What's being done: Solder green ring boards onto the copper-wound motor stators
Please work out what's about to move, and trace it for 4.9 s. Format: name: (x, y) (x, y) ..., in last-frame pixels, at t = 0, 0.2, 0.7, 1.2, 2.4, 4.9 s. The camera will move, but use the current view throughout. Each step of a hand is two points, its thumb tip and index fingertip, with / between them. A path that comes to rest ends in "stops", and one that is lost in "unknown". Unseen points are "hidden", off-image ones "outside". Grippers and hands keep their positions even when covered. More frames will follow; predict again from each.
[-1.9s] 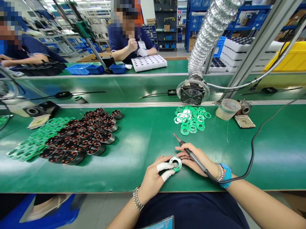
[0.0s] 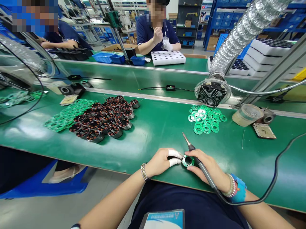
soldering iron: (201, 165) (201, 165) (195, 167) (201, 166) (219, 167) (204, 161)
left hand: (181, 161)/(184, 160) (187, 161)/(185, 160) (186, 161)/(183, 160) (185, 160)/(181, 159) (183, 159)/(181, 159) (188, 163)/(185, 162)
right hand: (190, 167)/(186, 155) (190, 167)/(187, 155) (188, 160)/(182, 158) (192, 164)/(187, 157) (204, 164)/(197, 159) (193, 167)/(192, 156)

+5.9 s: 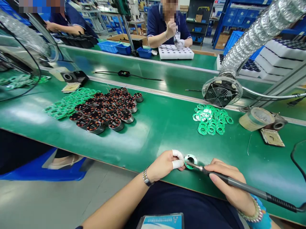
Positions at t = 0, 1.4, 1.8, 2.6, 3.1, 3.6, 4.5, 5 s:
soldering iron: (232, 182) (206, 174) (202, 173) (235, 191) (237, 190) (208, 171) (209, 169) (210, 169)
left hand: (187, 164)/(184, 164) (189, 168)/(189, 170) (190, 165)/(186, 165) (186, 163)/(184, 164) (186, 162)/(184, 164) (188, 162)/(184, 164) (188, 163)/(185, 169) (182, 164)/(185, 164)
right hand: (210, 174)/(203, 171) (195, 170)/(194, 157) (195, 166)/(187, 162) (214, 180)/(206, 176) (215, 180)/(208, 176) (194, 168)/(193, 156) stops

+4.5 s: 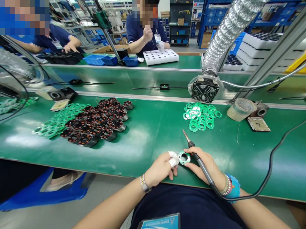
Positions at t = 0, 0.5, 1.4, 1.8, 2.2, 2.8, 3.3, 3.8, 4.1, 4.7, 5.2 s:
motor stator with green ring board: (184, 158) (188, 157) (194, 158) (192, 158) (189, 152) (195, 146) (196, 154) (194, 158) (196, 156) (202, 150) (198, 149)
left hand: (180, 160)/(178, 167) (175, 162)/(179, 162) (176, 169)/(184, 164) (175, 160)/(177, 158) (176, 159)/(177, 162) (182, 157)/(178, 159) (182, 154)/(183, 154) (179, 156)/(178, 165) (175, 161)/(179, 160) (179, 160)/(178, 158) (180, 159)/(178, 161)

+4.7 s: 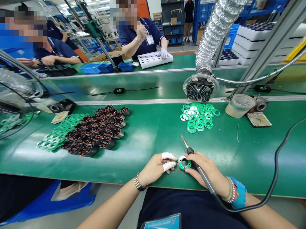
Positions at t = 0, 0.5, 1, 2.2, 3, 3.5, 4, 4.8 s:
soldering iron: (198, 167) (197, 167) (199, 170) (198, 133) (207, 151) (198, 169) (205, 173) (224, 173)
motor stator with green ring board: (185, 163) (182, 160) (184, 160) (167, 87) (142, 97) stops
copper-wound motor stator: (125, 111) (125, 111) (125, 111) (125, 111) (158, 137) (168, 156) (177, 176) (172, 163)
green ring board: hidden hidden hidden (193, 129) (199, 144) (190, 162) stops
left hand: (178, 164)/(177, 162) (179, 162)/(177, 164) (172, 176)/(181, 163) (171, 98)/(165, 89) (154, 141)/(160, 139) (171, 167)/(166, 153) (181, 188)/(177, 171) (173, 171)/(177, 158)
right hand: (189, 169)/(185, 159) (189, 169)/(184, 161) (188, 169)/(184, 161) (195, 131)/(190, 129) (202, 148)/(196, 143) (192, 169)/(187, 161) (192, 171)/(190, 164) (207, 168)/(202, 163)

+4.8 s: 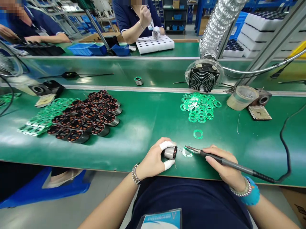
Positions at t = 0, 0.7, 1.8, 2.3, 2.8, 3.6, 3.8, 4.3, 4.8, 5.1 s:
soldering iron: (225, 162) (221, 161) (221, 162) (260, 134) (269, 127) (218, 152) (217, 153) (197, 153) (191, 154) (206, 153)
copper-wound motor stator: (171, 153) (171, 152) (172, 152) (171, 152) (171, 152) (182, 155) stops
green ring board: (187, 152) (187, 152) (187, 152) (187, 152) (187, 152) (196, 150) (197, 153) (185, 149) (181, 155) (182, 155)
left hand: (172, 160)/(176, 147) (174, 159)/(177, 146) (174, 159)/(177, 147) (173, 159)/(177, 147) (173, 159)/(177, 146) (187, 166)/(181, 148) (187, 166)/(180, 150) (185, 165)/(181, 149) (183, 162)/(182, 159) (184, 165)/(182, 158)
right hand: (207, 157)/(203, 153) (203, 158)/(200, 154) (204, 159)/(200, 156) (242, 126)/(240, 121) (250, 116)/(248, 112) (198, 155)/(200, 141) (199, 164)/(200, 144) (181, 156)/(183, 140) (177, 168)/(176, 150) (191, 153)/(190, 143)

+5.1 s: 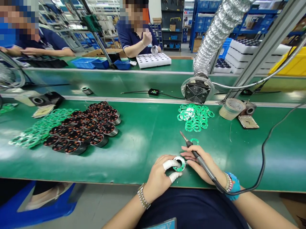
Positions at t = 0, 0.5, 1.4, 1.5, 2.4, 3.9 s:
soldering iron: (201, 161) (200, 160) (197, 174) (197, 174) (195, 175) (214, 177)
copper-wound motor stator: (178, 166) (178, 166) (182, 174) stops
green ring board: (179, 164) (178, 164) (182, 170) stops
left hand: (181, 174)/(179, 167) (181, 173)/(179, 167) (170, 173)/(175, 173) (170, 174)/(176, 175) (179, 176)/(175, 176) (175, 177)/(173, 177)
right hand: (187, 161)/(186, 151) (184, 160)/(187, 150) (185, 175)/(182, 164) (185, 175)/(182, 164) (185, 173)/(181, 171) (199, 174)/(192, 169)

